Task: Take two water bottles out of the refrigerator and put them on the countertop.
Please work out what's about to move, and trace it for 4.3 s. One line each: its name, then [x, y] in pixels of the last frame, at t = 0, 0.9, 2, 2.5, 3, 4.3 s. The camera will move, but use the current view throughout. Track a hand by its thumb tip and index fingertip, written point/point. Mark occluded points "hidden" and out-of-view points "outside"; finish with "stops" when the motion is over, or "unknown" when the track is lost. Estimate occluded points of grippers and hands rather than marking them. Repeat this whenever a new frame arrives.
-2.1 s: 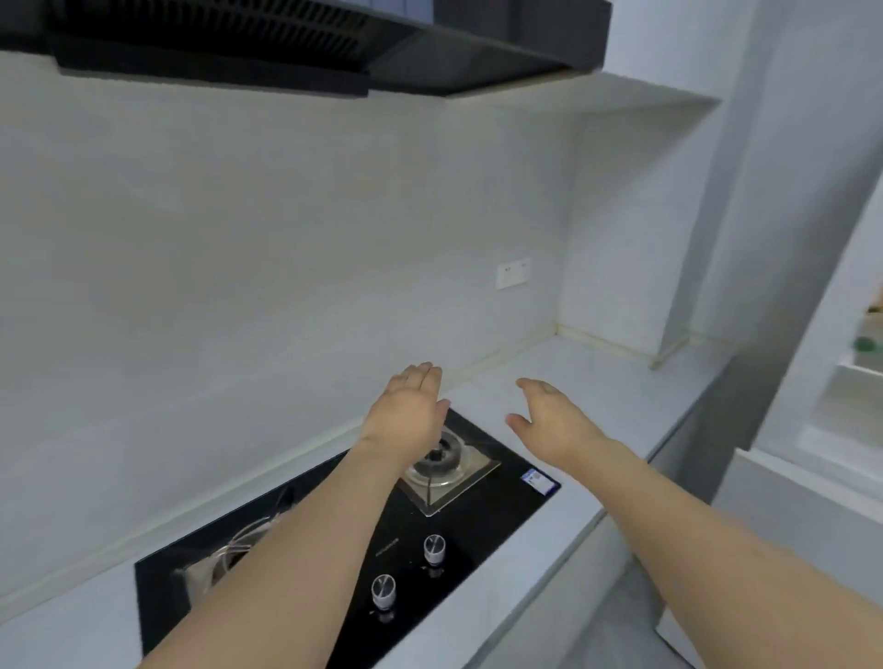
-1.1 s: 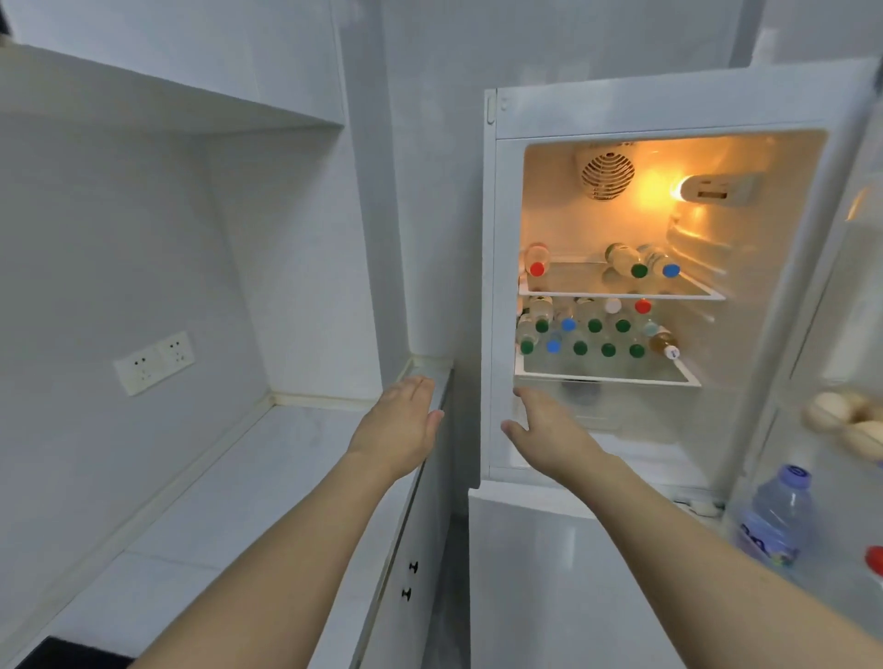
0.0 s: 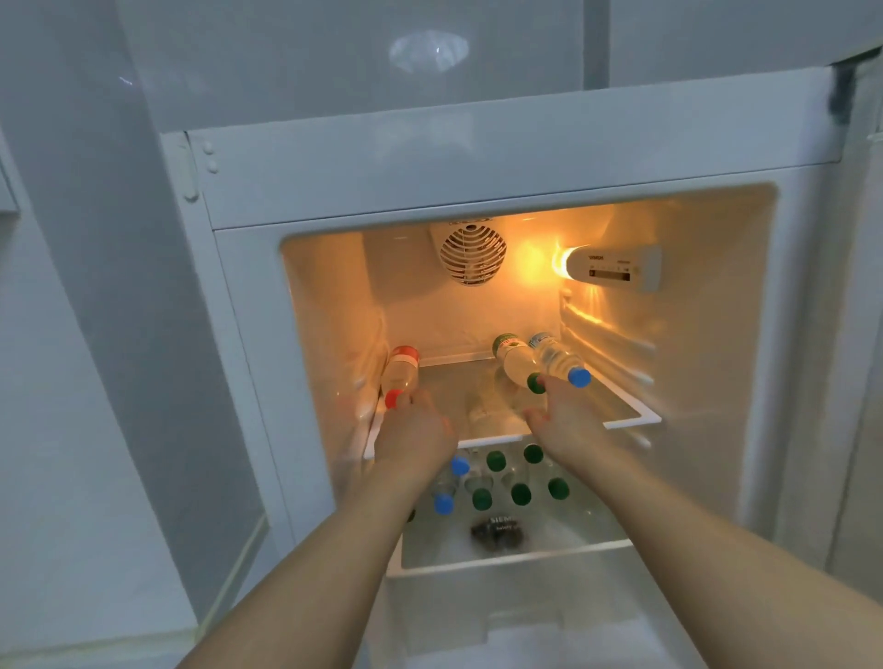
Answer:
red-capped water bottle with red picture label: [400, 375] [423, 366] [417, 364] [387, 396] outside hidden
green-capped water bottle with green label: [519, 361] [509, 356] [479, 354] [478, 383] [255, 630] hidden
left hand: [435, 417]/[426, 394] [437, 385]/[413, 348] [428, 344]/[411, 342] [386, 323]/[351, 316] outside unknown
right hand: [528, 405]/[537, 381] [520, 375]/[532, 360] [485, 326]/[498, 308] [454, 294]/[473, 279] [155, 438]/[212, 389] unknown

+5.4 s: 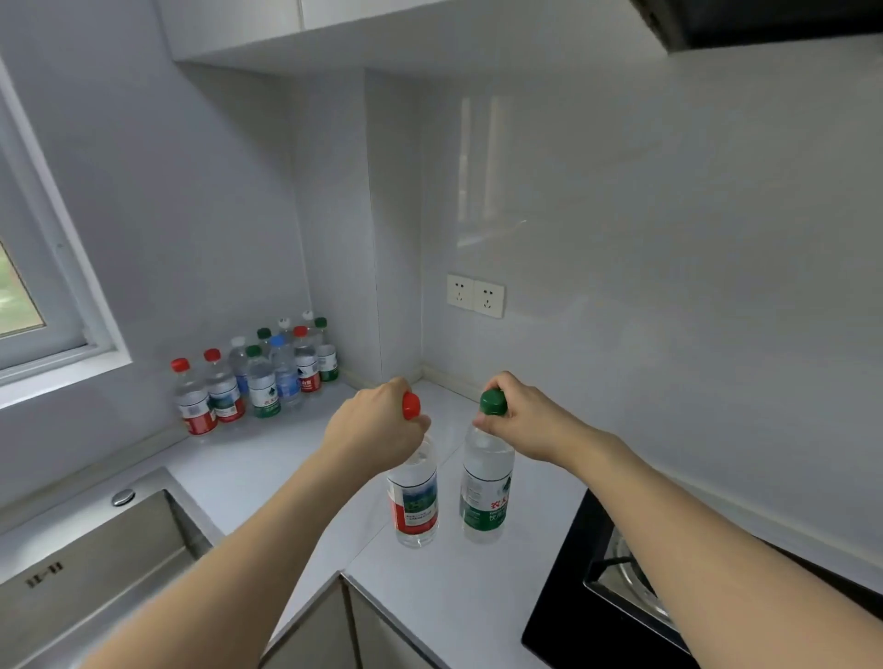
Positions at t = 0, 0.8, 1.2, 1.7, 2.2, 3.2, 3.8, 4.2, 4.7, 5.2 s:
red-capped water bottle with red picture label: [413, 480] [362, 421] [295, 416] [218, 436] [224, 435] [222, 433] [200, 416] [200, 416] hidden hidden
green-capped water bottle with green label: [487, 472] [397, 376] [320, 362] [235, 372] [218, 373] [219, 369] [232, 372] [232, 372] hidden hidden
left hand: [426, 407]/[408, 402] [359, 357]/[348, 351] [282, 352]/[274, 346] [199, 370]/[192, 367] [199, 378]/[192, 374] [200, 375]/[194, 370] [273, 323]/[267, 313] [400, 323]/[396, 304] [550, 352]/[557, 328] outside
right hand: [469, 411]/[481, 395] [387, 361]/[393, 350] [311, 355]/[316, 345] [231, 369]/[236, 359] [218, 369]/[221, 359] [220, 366]/[222, 346] [305, 334]/[314, 316] [426, 339]/[439, 317] [577, 374]/[605, 352] outside

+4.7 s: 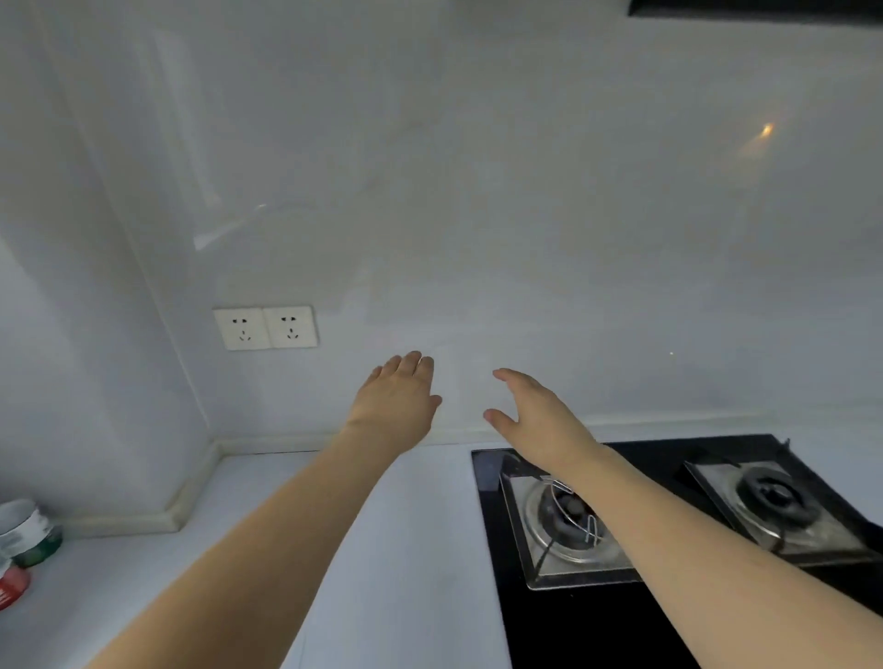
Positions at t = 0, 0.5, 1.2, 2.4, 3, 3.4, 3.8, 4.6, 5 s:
left hand: [444, 388]/[434, 353] [787, 426]/[774, 378] outside unknown
right hand: [493, 407]/[503, 365] [880, 476]/outside outside unknown

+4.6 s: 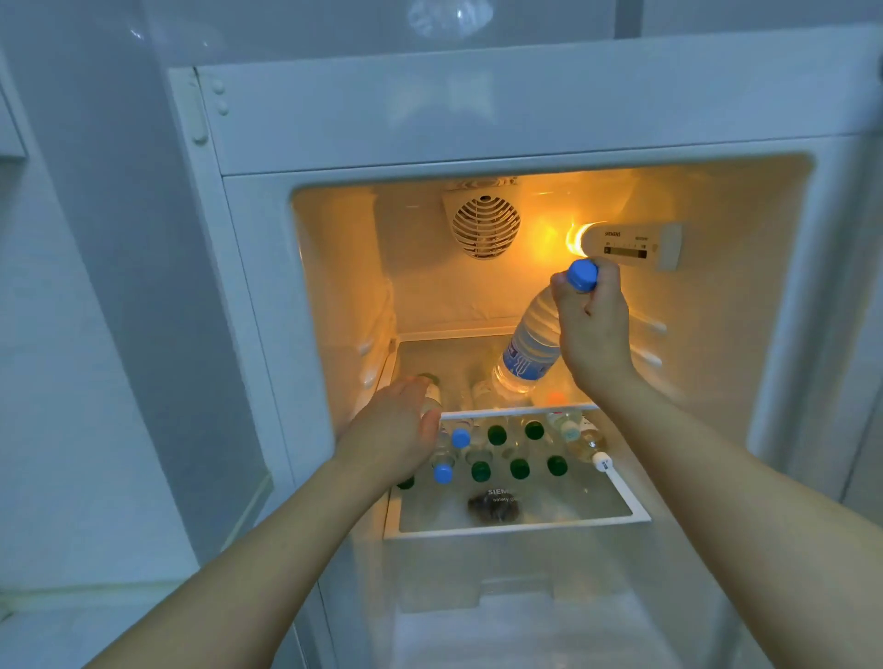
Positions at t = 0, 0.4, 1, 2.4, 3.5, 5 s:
blue-capped water bottle with blue label: [538, 338] [584, 421] [647, 545] [656, 551] [532, 665] hidden
red-capped water bottle with red and white label: [553, 392] [553, 392] [553, 392] [551, 406] [437, 635] hidden
left hand: [434, 403]/[430, 377] [466, 447]/[462, 462] [554, 429]/[561, 439] [563, 422]/[573, 435] [436, 557]/[414, 556] unknown
right hand: [560, 273]/[571, 266] [564, 334]/[571, 322] [611, 483]/[630, 472] [627, 499]/[644, 481] [497, 621]/[505, 583] unknown

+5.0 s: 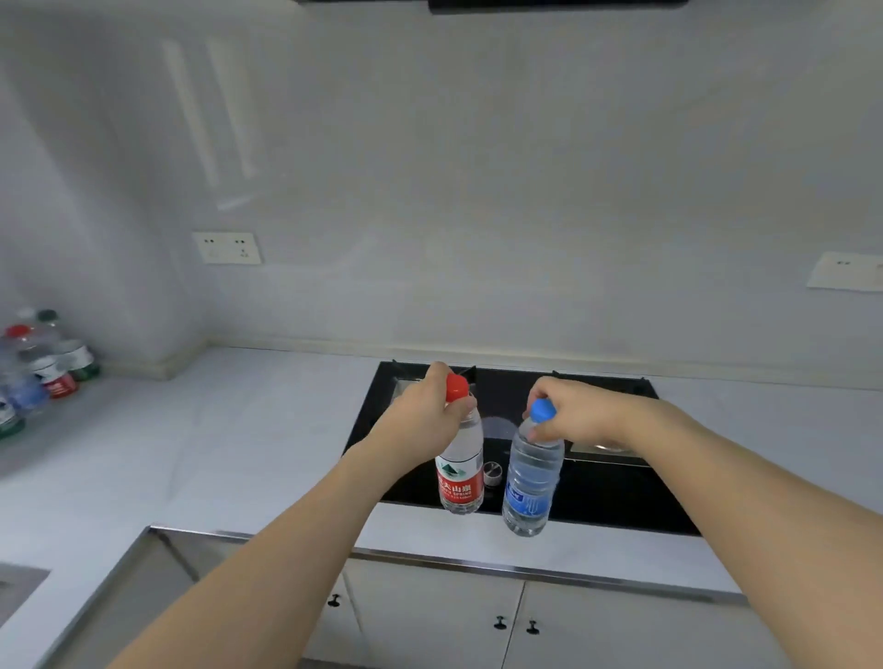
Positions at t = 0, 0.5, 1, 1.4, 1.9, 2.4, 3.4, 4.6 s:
blue-capped water bottle with blue label: [533, 469] [249, 423] [187, 341] [111, 345] [20, 325] [22, 318] [28, 314] [62, 295]
red-capped water bottle with red and white label: [459, 450] [207, 443] [147, 375] [77, 369] outside [14, 341] [23, 333] [40, 309]
left hand: [463, 394]/[445, 383] [228, 390]/[216, 389] [160, 348]/[145, 351] [88, 346]/[72, 351] [20, 348]/[5, 349] [38, 342]/[32, 338] [44, 337]/[34, 334] [276, 265]/[279, 250]
right hand: [515, 431]/[520, 409] [295, 404]/[299, 386] [215, 354]/[214, 343] [140, 360]/[140, 351] [71, 340]/[69, 332] [73, 335]/[69, 327] [67, 332]/[74, 317] [305, 284]/[324, 266]

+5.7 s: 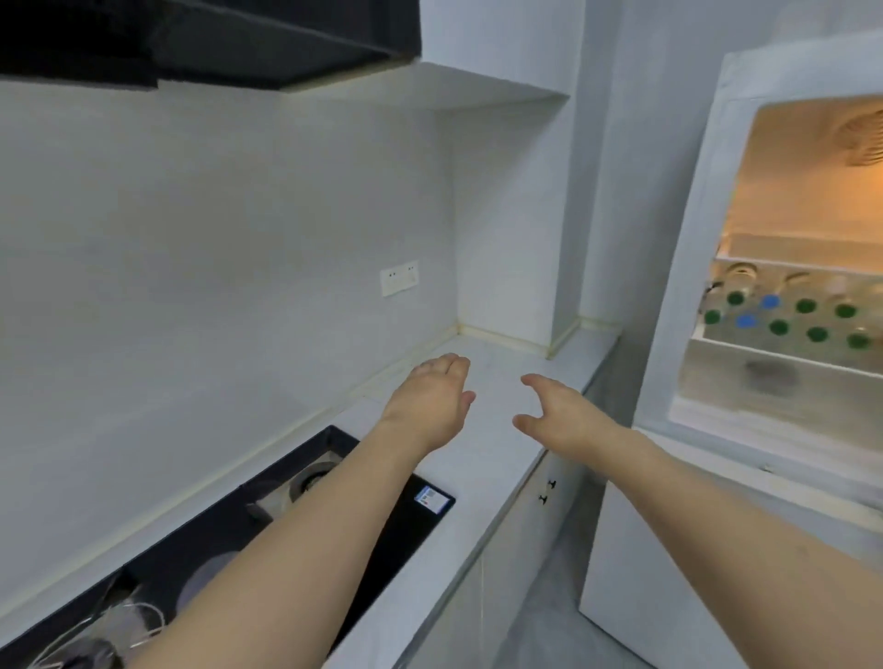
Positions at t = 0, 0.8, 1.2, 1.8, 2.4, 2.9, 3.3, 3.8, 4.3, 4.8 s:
green-capped water bottle with green and white label: [740, 284] [740, 284] [740, 284] [740, 284] [744, 276] [742, 286] [744, 293] [753, 292] [676, 337] [605, 381]
blue-capped clear bottle without label: [773, 292] [773, 292] [773, 292] [773, 292] [776, 281] [780, 290] [799, 292] [798, 320] [732, 346] [633, 369]
left hand: [475, 386]/[468, 353] [687, 323]/[688, 306] [741, 316]/[740, 309] [749, 297]/[741, 301] [748, 292]/[732, 304] [749, 302]/[733, 315] [747, 306]/[740, 316] [735, 287]/[728, 297] [671, 301]/[653, 306] [585, 346]/[569, 349]
right hand: [519, 412]/[530, 370] [718, 338]/[733, 320] [790, 330]/[798, 319] [784, 297]/[787, 298] [765, 294]/[761, 305] [779, 299]/[771, 314] [811, 293]/[808, 311] [813, 272]/[829, 287] [728, 298]/[749, 313] [612, 331]/[644, 339]

